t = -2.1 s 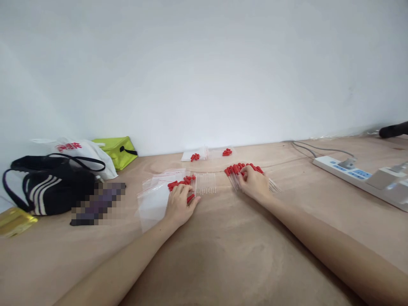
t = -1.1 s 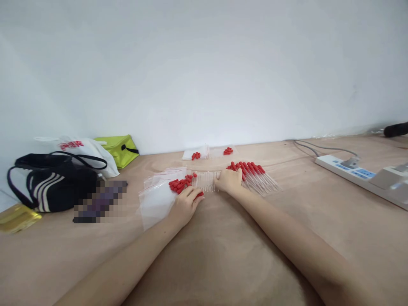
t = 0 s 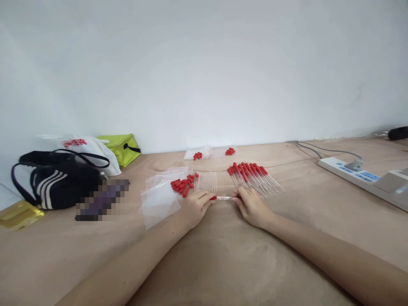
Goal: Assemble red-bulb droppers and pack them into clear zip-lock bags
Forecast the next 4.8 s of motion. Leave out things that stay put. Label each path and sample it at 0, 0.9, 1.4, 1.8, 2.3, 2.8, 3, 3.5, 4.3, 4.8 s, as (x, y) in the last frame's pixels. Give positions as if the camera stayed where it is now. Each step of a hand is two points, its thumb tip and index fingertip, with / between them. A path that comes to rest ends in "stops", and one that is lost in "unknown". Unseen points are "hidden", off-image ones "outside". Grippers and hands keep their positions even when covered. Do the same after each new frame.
red rubber bulb: (213, 198) (211, 206) (214, 208) (210, 200) (226, 171) hidden hidden hidden hidden hidden
clear glass dropper tube: (226, 198) (224, 205) (224, 207) (222, 204) hidden hidden hidden hidden hidden hidden
clear glass dropper tube: hidden hidden hidden hidden hidden hidden hidden (220, 181) (228, 190) (224, 195)
left hand: (215, 201)/(218, 197) (217, 207)/(215, 208) (219, 210)/(216, 211) (215, 203)/(215, 199) (193, 181)/(194, 171) (201, 180)/(203, 174) (204, 178)/(205, 176) (204, 173)/(201, 177) (213, 202)/(215, 203) (212, 198)/(213, 200)
right hand: (235, 198)/(234, 201) (232, 204)/(232, 208) (228, 205)/(229, 212) (225, 206)/(228, 210) (230, 175)/(233, 180) (227, 176)/(228, 177) (222, 180)/(225, 182) (221, 177)/(226, 179) (235, 194)/(229, 195) (232, 198)/(228, 201)

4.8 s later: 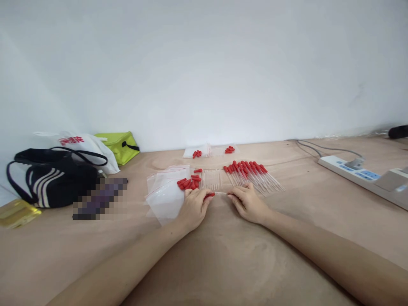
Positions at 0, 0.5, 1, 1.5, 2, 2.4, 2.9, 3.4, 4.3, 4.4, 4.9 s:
red rubber bulb: (210, 195) (213, 202) (210, 203) (210, 200) (226, 170) hidden hidden hidden hidden hidden hidden
clear glass dropper tube: (222, 194) (223, 199) (220, 202) (219, 200) (232, 180) hidden hidden hidden hidden hidden hidden
red rubber bulb: (198, 171) (198, 171) (198, 171) (198, 171) (198, 171) (198, 171) (198, 165) (204, 198) (208, 196) (209, 197) (213, 207)
clear glass dropper tube: hidden hidden hidden hidden hidden hidden (218, 178) (229, 190) (220, 197) (220, 197) (223, 204)
left hand: (211, 196)/(212, 198) (215, 201)/(215, 205) (215, 204)/(214, 207) (214, 201)/(214, 201) (211, 200)/(210, 200) (199, 176)/(198, 181) (199, 167)/(203, 162) (209, 202)/(204, 199) (212, 198)/(215, 198) (212, 199)/(214, 200) (217, 209)/(217, 212)
right hand: (231, 197)/(226, 199) (231, 199)/(226, 202) (226, 202)/(227, 209) (222, 203)/(224, 206) (234, 171)/(236, 170) (225, 173)/(227, 175) (223, 176)/(223, 173) (239, 195)/(231, 192) (229, 199)/(224, 200) (229, 200)/(223, 201) (231, 202)/(226, 206)

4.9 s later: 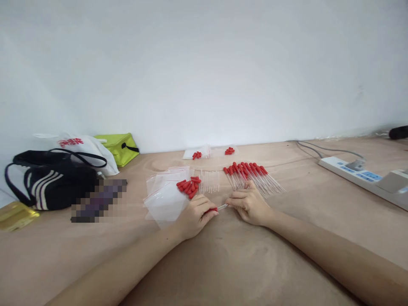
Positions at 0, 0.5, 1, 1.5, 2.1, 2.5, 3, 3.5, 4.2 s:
red rubber bulb: (214, 209) (211, 211) (226, 171) (227, 171) hidden hidden hidden hidden hidden
clear glass dropper tube: (224, 207) (221, 209) (235, 180) (231, 181) hidden hidden hidden hidden hidden
red rubber bulb: hidden hidden hidden hidden (197, 177) (202, 175) (205, 200) (209, 196) (208, 198)
clear glass dropper tube: hidden hidden hidden hidden hidden (218, 179) (235, 189) (221, 196) (221, 197)
left hand: (217, 211)/(217, 214) (218, 212)/(217, 214) (206, 200)/(204, 184) (204, 198)/(202, 185) (201, 181)/(200, 182) (204, 178)/(206, 175) (210, 201)/(208, 202) (207, 197)/(212, 198) (212, 200)/(215, 198)
right hand: (232, 204)/(227, 208) (227, 208)/(226, 213) (234, 180)/(234, 181) (233, 172)/(235, 174) (219, 179)/(221, 177) (222, 177)/(223, 180) (242, 191)/(238, 192) (231, 200)/(228, 201) (230, 201)/(227, 204)

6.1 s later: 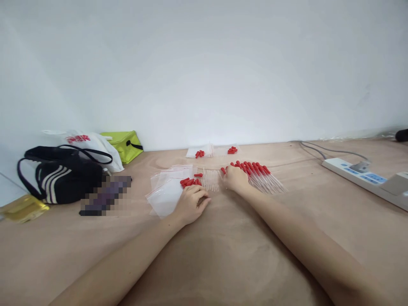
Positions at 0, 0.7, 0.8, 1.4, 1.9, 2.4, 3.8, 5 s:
red rubber bulb: (198, 175) (202, 171) (203, 166) (210, 195) (211, 194) (213, 199) (225, 170) hidden
clear glass dropper tube: hidden hidden (219, 180) (225, 192) (223, 194) (223, 198) (230, 182) hidden
left hand: (209, 199)/(209, 200) (201, 174)/(204, 174) (204, 171)/(206, 170) (214, 194)/(214, 191) (216, 196)/(217, 194) (218, 201)/(219, 201) (199, 185)/(194, 174) (200, 188)/(198, 190)
right hand: (227, 174)/(228, 175) (223, 177)/(223, 173) (225, 177)/(224, 173) (231, 193)/(227, 193) (230, 196)/(225, 196) (230, 198)/(226, 201) (230, 172)/(231, 173) (219, 173)/(222, 176)

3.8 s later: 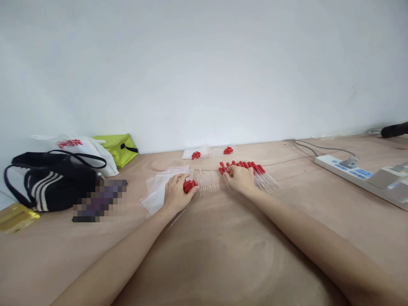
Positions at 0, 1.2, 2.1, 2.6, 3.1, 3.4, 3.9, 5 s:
red rubber bulb: hidden (197, 186) (209, 193) (212, 200) (211, 204) (211, 206) (217, 180) hidden
clear glass dropper tube: hidden (213, 172) (221, 193) (222, 199) (222, 203) (220, 205) (227, 187) hidden
left hand: (197, 187)/(191, 176) (197, 189)/(196, 191) (210, 195)/(212, 195) (213, 200)/(216, 203) (216, 206)/(215, 207) (217, 207)/(216, 209) (202, 190)/(202, 182) (193, 186)/(190, 187)
right hand: (226, 173)/(227, 174) (216, 174)/(219, 177) (230, 197)/(223, 197) (231, 200)/(224, 203) (227, 204)/(227, 210) (223, 205)/(222, 210) (228, 189)/(226, 190) (214, 178)/(216, 179)

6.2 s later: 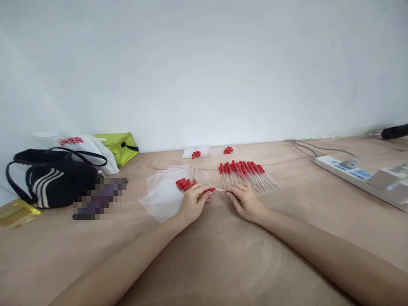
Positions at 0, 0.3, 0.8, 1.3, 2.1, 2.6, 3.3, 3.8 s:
red rubber bulb: (210, 190) (210, 193) (211, 201) (208, 204) (208, 198) (210, 202) (238, 167) hidden
clear glass dropper tube: (222, 190) (221, 194) (221, 199) (220, 202) (220, 198) (220, 201) (242, 177) hidden
left hand: (211, 192)/(216, 189) (212, 194)/(216, 194) (215, 200)/(215, 201) (216, 204)/(215, 205) (212, 200)/(212, 199) (214, 203)/(214, 205) (198, 189)/(198, 182) (195, 188)/(188, 186)
right hand: (229, 194)/(223, 195) (227, 197)/(220, 198) (231, 199)/(225, 202) (225, 202)/(223, 207) (225, 199)/(222, 202) (223, 201)/(222, 207) (237, 170)/(237, 169) (210, 178)/(211, 178)

